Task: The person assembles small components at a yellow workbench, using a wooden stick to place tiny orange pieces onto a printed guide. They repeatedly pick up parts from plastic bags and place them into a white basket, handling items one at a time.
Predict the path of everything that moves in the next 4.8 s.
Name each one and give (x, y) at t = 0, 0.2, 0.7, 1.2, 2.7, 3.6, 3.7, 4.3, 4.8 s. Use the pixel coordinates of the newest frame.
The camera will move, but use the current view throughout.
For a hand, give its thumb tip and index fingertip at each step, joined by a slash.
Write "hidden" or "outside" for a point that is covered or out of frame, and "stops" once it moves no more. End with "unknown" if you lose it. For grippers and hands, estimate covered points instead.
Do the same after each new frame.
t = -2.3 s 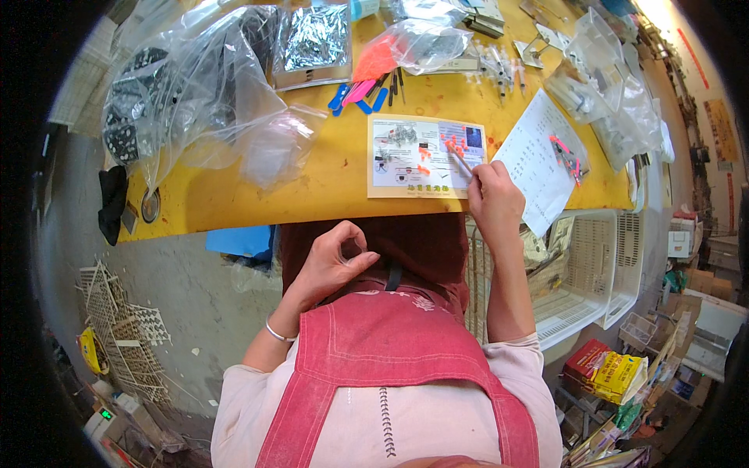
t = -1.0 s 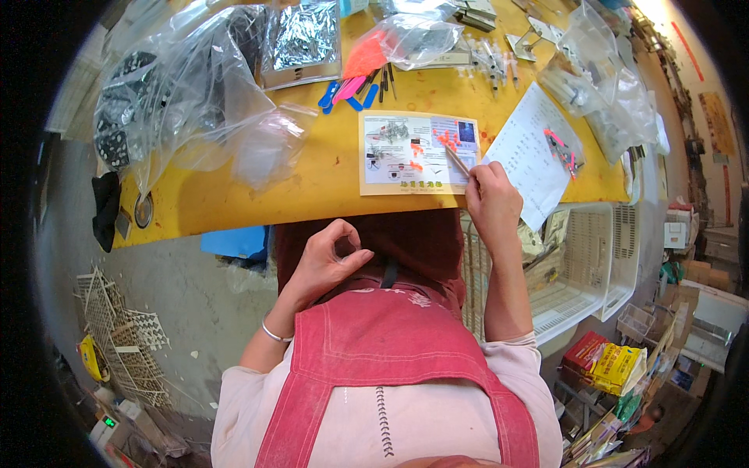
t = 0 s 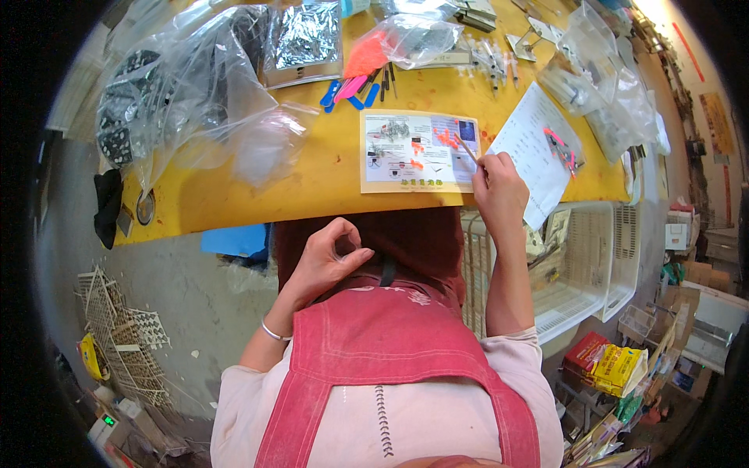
wooden stick: (468, 151) (464, 158) (457, 164) (453, 167) (449, 168) (429, 157) (426, 157) (431, 170) (428, 184)
small clear plastic bag: (344, 245) (345, 244) (346, 249) (348, 249) (368, 228) (410, 218) stops
batch of tiny orange pieces: (417, 156) (417, 156) (417, 156) (417, 156) (417, 156) (416, 159) (415, 162) (412, 167) (410, 171)
left hand: (368, 254)/(355, 243) (369, 255)/(356, 243) (369, 259)/(356, 247) (370, 259)/(357, 247) (387, 236)/(384, 228) (429, 234)/(431, 218) (429, 231)/(432, 212) (432, 225)/(433, 196) (428, 220)/(429, 192)
right hand: (479, 170)/(481, 168) (473, 174)/(475, 172) (471, 182)/(472, 179) (466, 181)/(469, 181) (465, 185)/(470, 186) (451, 168)/(451, 164) (447, 171)/(450, 170) (447, 192)/(452, 191) (441, 205)/(447, 202)

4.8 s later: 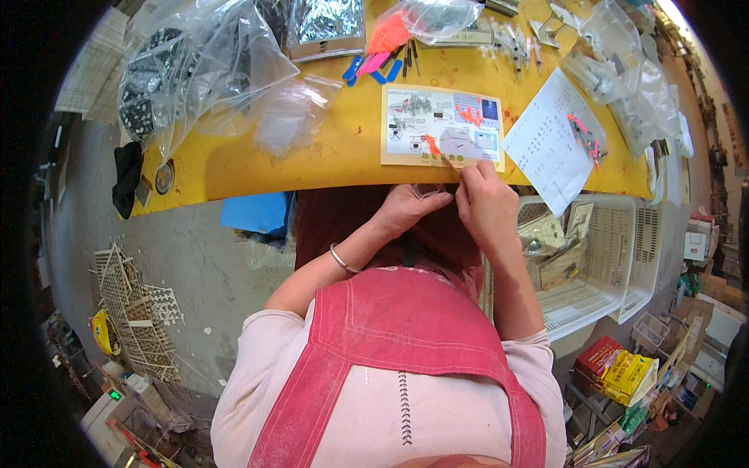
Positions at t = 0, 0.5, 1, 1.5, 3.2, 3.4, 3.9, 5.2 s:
wooden stick: (449, 161) (439, 182) (453, 162) (437, 153) (432, 148) (427, 134) (422, 130) (418, 132)
small clear plastic bag: (428, 191) (423, 191) (422, 190) (420, 191) (407, 193) stops
left hand: (448, 199)/(451, 171) (445, 198)/(446, 173) (440, 200)/(439, 175) (441, 200)/(439, 171) (430, 196)/(429, 175) (430, 197)/(428, 179) (429, 202)/(427, 177) (431, 198)/(429, 183)
right hand: (462, 184)/(468, 181) (454, 203)/(456, 198) (467, 179)/(471, 177) (460, 169)/(461, 167) (452, 165)/(453, 163) (450, 154)/(453, 152) (448, 145)/(448, 145) (442, 143)/(445, 142)

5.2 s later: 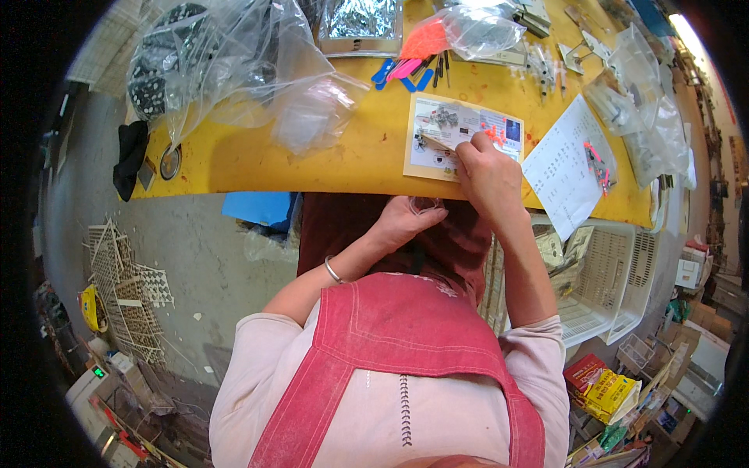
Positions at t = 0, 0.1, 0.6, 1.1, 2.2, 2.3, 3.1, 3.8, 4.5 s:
wooden stick: (440, 144) (440, 144) (437, 147) (438, 149) (443, 154) (443, 154) (459, 137) (452, 132) (444, 139)

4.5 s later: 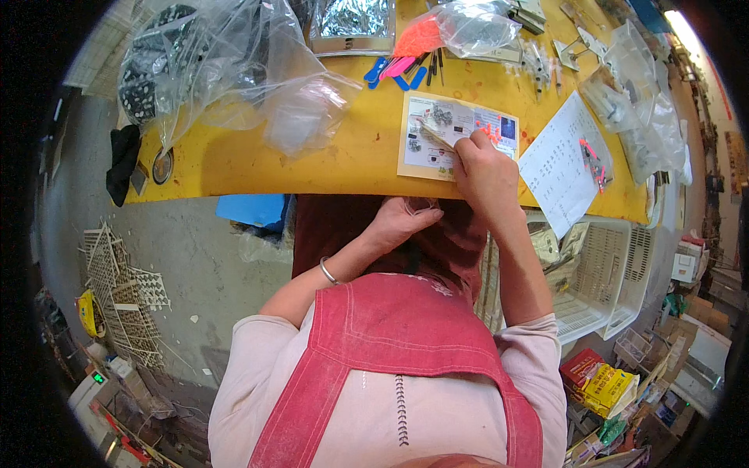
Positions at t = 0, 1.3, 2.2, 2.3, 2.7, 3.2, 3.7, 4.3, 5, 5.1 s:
wooden stick: (439, 138) (440, 139) (433, 136) (433, 138) (430, 144) (449, 134) (453, 134) (444, 129) (430, 143) (436, 131)

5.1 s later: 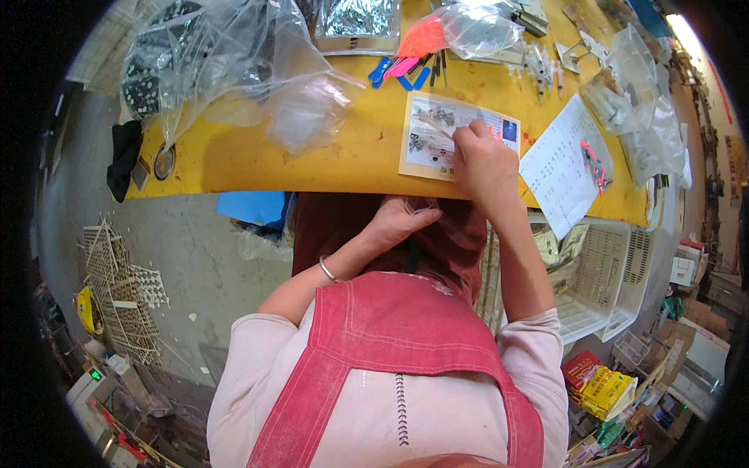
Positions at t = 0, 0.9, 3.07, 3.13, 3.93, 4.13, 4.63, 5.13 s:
wooden stick: (438, 131) (429, 144) (425, 172) (425, 173) (457, 172) (449, 189) (433, 202) (435, 191)
batch of tiny metal parts: (417, 143) (415, 143) (412, 177) (412, 177) (415, 183) stops
right hand: (460, 148)/(461, 144) (454, 157)/(456, 156) (453, 175)/(454, 173) (452, 176)/(453, 174) (468, 192)/(474, 190) (456, 207)/(463, 205) (446, 220)/(451, 219) (449, 207)/(454, 207)

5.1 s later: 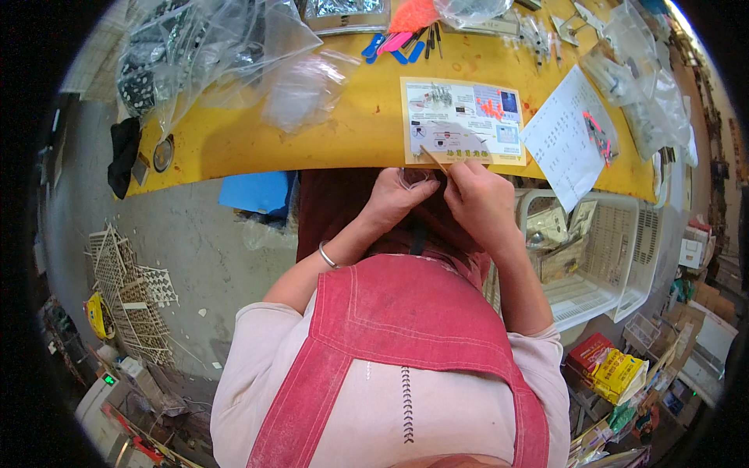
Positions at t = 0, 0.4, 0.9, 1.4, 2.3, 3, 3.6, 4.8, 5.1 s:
wooden stick: (435, 161) (425, 174) (451, 132) (422, 127) stops
small clear plastic bag: (415, 178) (408, 176) (413, 194) (371, 185) (335, 147) (335, 163) (326, 158) (332, 158) (326, 166)
left hand: (435, 183)/(439, 163) (431, 184)/(434, 167) (434, 204)/(429, 195) (401, 196)/(393, 181) (360, 156)/(351, 138) (360, 176)/(352, 153) (351, 171)/(346, 149) (357, 168)/(349, 148) (350, 174)/(341, 154)
right hand: (452, 180)/(457, 179) (448, 191)/(452, 192) (465, 161)/(469, 154) (434, 69)/(449, 71) (447, 113)/(447, 103) (410, 58)/(416, 48) (410, 51)/(411, 50) outside (377, 11)/(382, 9)

